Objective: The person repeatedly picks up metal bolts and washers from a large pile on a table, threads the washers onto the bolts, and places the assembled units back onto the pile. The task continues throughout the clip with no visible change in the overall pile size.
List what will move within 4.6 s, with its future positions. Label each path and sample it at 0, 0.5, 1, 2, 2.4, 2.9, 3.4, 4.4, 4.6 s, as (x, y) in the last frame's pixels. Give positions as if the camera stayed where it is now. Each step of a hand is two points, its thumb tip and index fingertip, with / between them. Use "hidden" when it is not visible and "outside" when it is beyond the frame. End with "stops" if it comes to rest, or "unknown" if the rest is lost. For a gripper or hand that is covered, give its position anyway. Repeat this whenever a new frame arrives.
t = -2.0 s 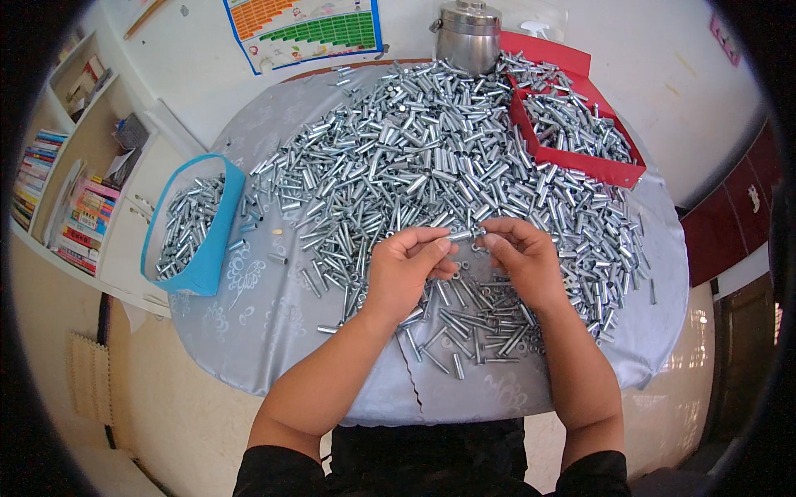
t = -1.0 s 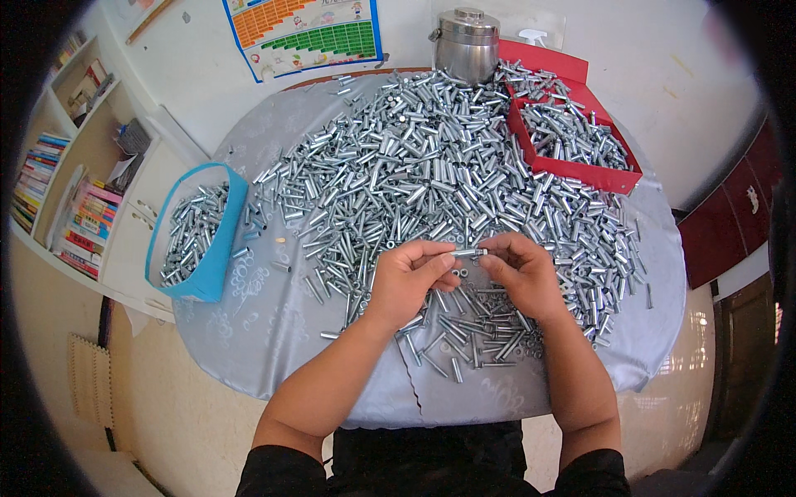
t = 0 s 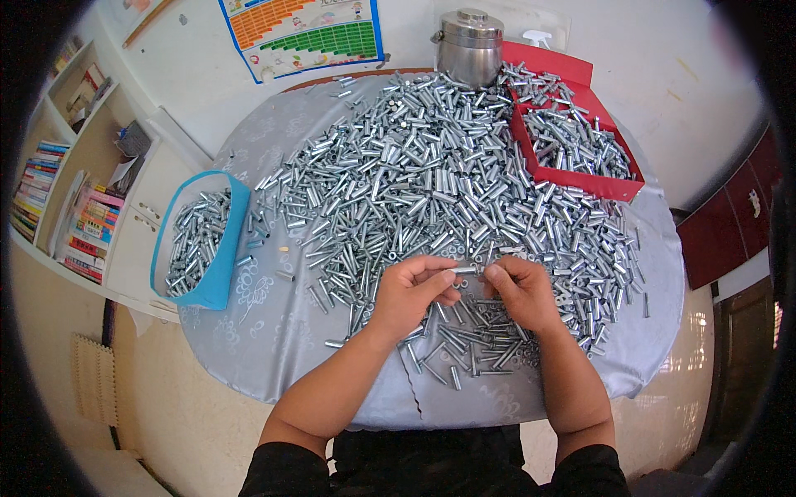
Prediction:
left hand: (449, 274)/(455, 264) (447, 276)/(454, 266) (447, 274)/(454, 265) (449, 280)/(453, 263) (423, 258)/(427, 245) (414, 253)/(416, 244) (417, 269)/(418, 257) (421, 273)/(422, 262) (419, 265)/(416, 258)
right hand: (484, 283)/(485, 273) (483, 278)/(485, 275) (484, 279)/(483, 271) (490, 271)/(484, 269) (583, 218)/(559, 204) (548, 232)/(534, 233) (531, 237)/(520, 241) (501, 259)/(499, 258) (488, 279)/(484, 267)

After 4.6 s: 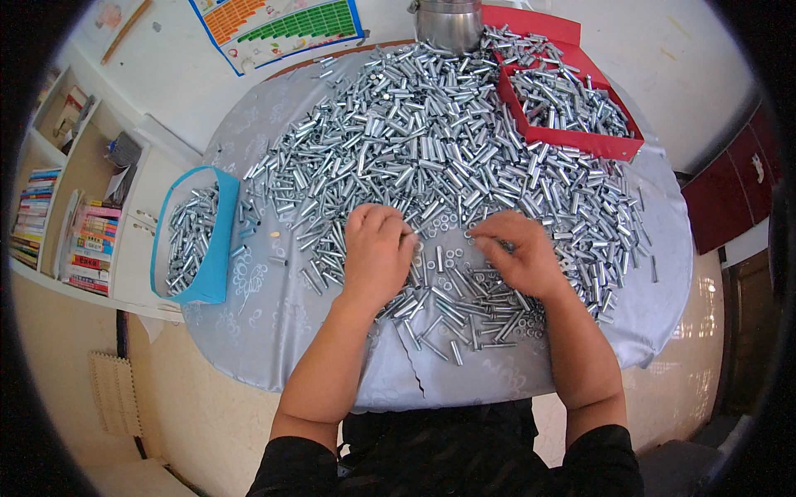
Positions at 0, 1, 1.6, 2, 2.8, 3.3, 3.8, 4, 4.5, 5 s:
silver expansion bolt: (409, 232) (425, 228) (438, 233) (448, 233) (435, 227) (437, 227) (442, 229) (443, 227) (444, 231) (451, 236)
silver metal sleeve: hidden (473, 220) (464, 230) (460, 232) (437, 226) (439, 227) (442, 229) (443, 227) (445, 231) (452, 236)
left hand: (410, 238)/(407, 231) (421, 237)/(426, 223) (427, 242)/(434, 227) (433, 242)/(440, 229) (427, 237)/(431, 223) (424, 235)/(428, 222) (427, 237)/(430, 225) (428, 237)/(431, 224) (432, 239)/(436, 227) (439, 245)/(443, 231)
right hand: (483, 247)/(478, 234) (488, 231)/(483, 219) (479, 238)/(475, 224) (480, 239)/(477, 226) (499, 221)/(499, 216) (515, 225)/(513, 216) (503, 248)/(496, 242) (504, 246)/(498, 237) (498, 259)/(493, 250) (483, 238)/(485, 232)

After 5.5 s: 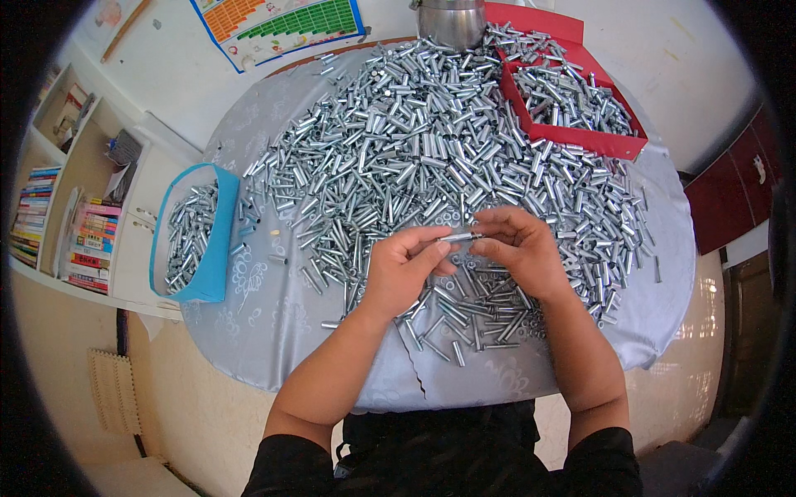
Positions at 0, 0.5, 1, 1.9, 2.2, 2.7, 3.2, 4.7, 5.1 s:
silver expansion bolt: (456, 237) (446, 226) (448, 229) (461, 240) (444, 223) (446, 226) (455, 232) (458, 242) (459, 239)
silver metal sleeve: (458, 237) (447, 226) (449, 229) (462, 240) (445, 223) (447, 226) (456, 232) (459, 242) (460, 239)
left hand: (444, 247)/(450, 232) (435, 240)/(440, 223) (438, 241)/(443, 226) (446, 249)/(454, 233) (433, 236)/(439, 221) (435, 239)/(440, 223) (441, 243)/(447, 228) stops
right hand: (480, 244)/(480, 231) (512, 221)/(514, 211) (509, 244)/(506, 237) (482, 245)/(480, 234) (484, 247)/(481, 235) (482, 248)/(484, 239) (484, 237)/(485, 224) (482, 246)/(482, 243) (485, 238)/(484, 238)

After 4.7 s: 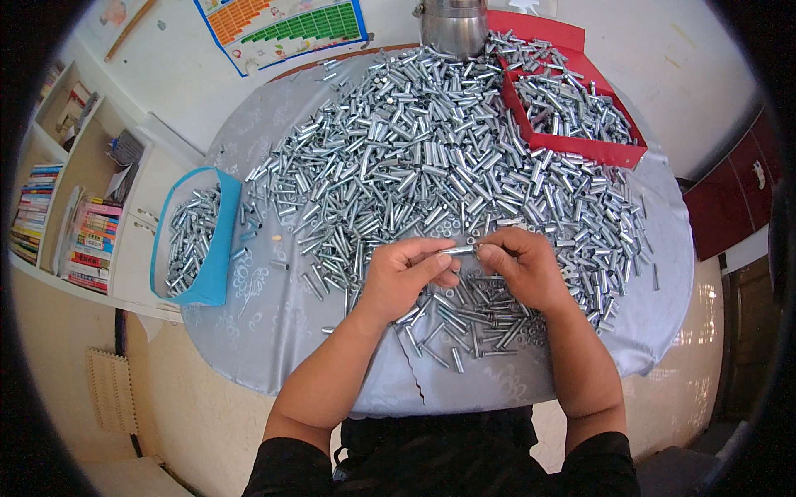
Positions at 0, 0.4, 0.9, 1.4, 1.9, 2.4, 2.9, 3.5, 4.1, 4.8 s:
silver expansion bolt: hidden hidden hidden hidden hidden hidden hidden hidden (433, 283) (401, 210)
left hand: (443, 258)/(452, 244) (443, 255)/(450, 241) (444, 255)/(452, 242) (444, 256)/(453, 243) (446, 260)/(454, 244) (413, 232)/(419, 218) (378, 219)/(383, 209) (424, 291)/(423, 254) (431, 295)/(441, 256) (403, 228)/(392, 197)
right hand: (482, 254)/(481, 251) (484, 246)/(483, 247) (483, 248)/(482, 242) (484, 254)/(481, 243) (482, 256)/(478, 253) (521, 228)/(511, 218) (541, 199)/(525, 202) (528, 206)/(517, 212) (521, 210)/(511, 213) (474, 263)/(468, 245)

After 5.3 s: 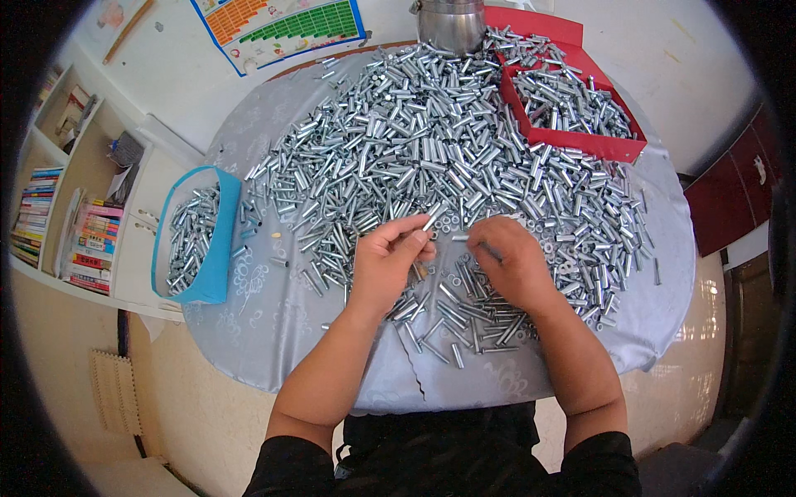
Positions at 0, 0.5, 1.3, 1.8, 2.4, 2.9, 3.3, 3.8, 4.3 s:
silver expansion bolt: (433, 219) (441, 232) (451, 237) (432, 222) (430, 219) (436, 223) (442, 229) (446, 233) hidden
silver metal sleeve: (460, 237) (472, 227) (457, 236) (433, 222) (430, 219) (436, 223) (442, 229) (446, 233) hidden
small metal washer: hidden hidden hidden hidden hidden hidden (510, 219) (495, 222) (495, 231)
left hand: (421, 234)/(425, 219) (424, 240)/(431, 231) (438, 243)/(442, 233) (422, 234)/(426, 221) (414, 228)/(418, 218) (420, 232)/(423, 221) (427, 238)/(431, 226) (432, 241)/(435, 228) unknown
right hand: (477, 252)/(473, 238) (484, 241)/(483, 226) (478, 246)/(475, 232) (503, 220)/(501, 217) (527, 219)/(527, 210) (524, 238)/(526, 229) (516, 225)/(520, 223) (507, 225)/(499, 220) (502, 235)/(511, 236)

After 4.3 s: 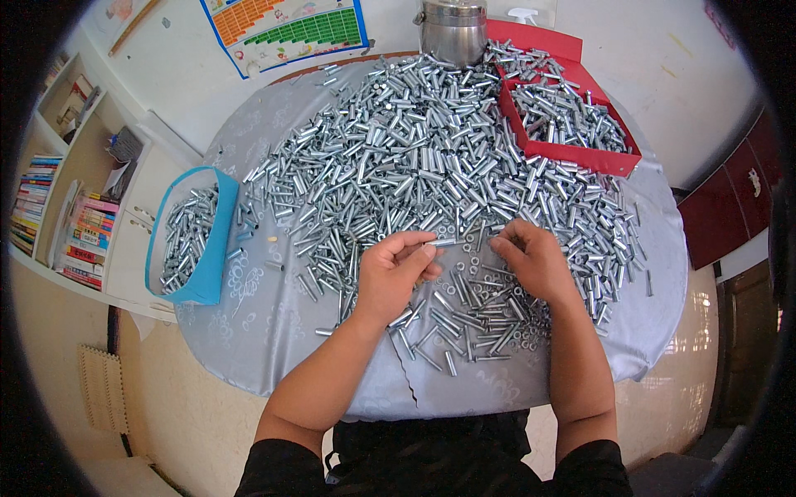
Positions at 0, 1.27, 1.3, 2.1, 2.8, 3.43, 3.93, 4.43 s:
silver expansion bolt: hidden (460, 254) (460, 253) (446, 239) (447, 238) (454, 249) (448, 243) (450, 244)
silver metal sleeve: hidden (460, 254) (460, 253) (446, 239) (447, 238) (455, 249) (449, 243) (451, 244)
small metal washer: (490, 240) (475, 248) (475, 247) hidden hidden hidden hidden hidden
right hand: (497, 245)/(506, 245) (478, 253)/(478, 236) (479, 251)/(479, 236) (484, 273)/(477, 262) (483, 244)/(482, 238) (477, 254)/(474, 242) (488, 277)/(481, 266) (488, 257)/(489, 249)

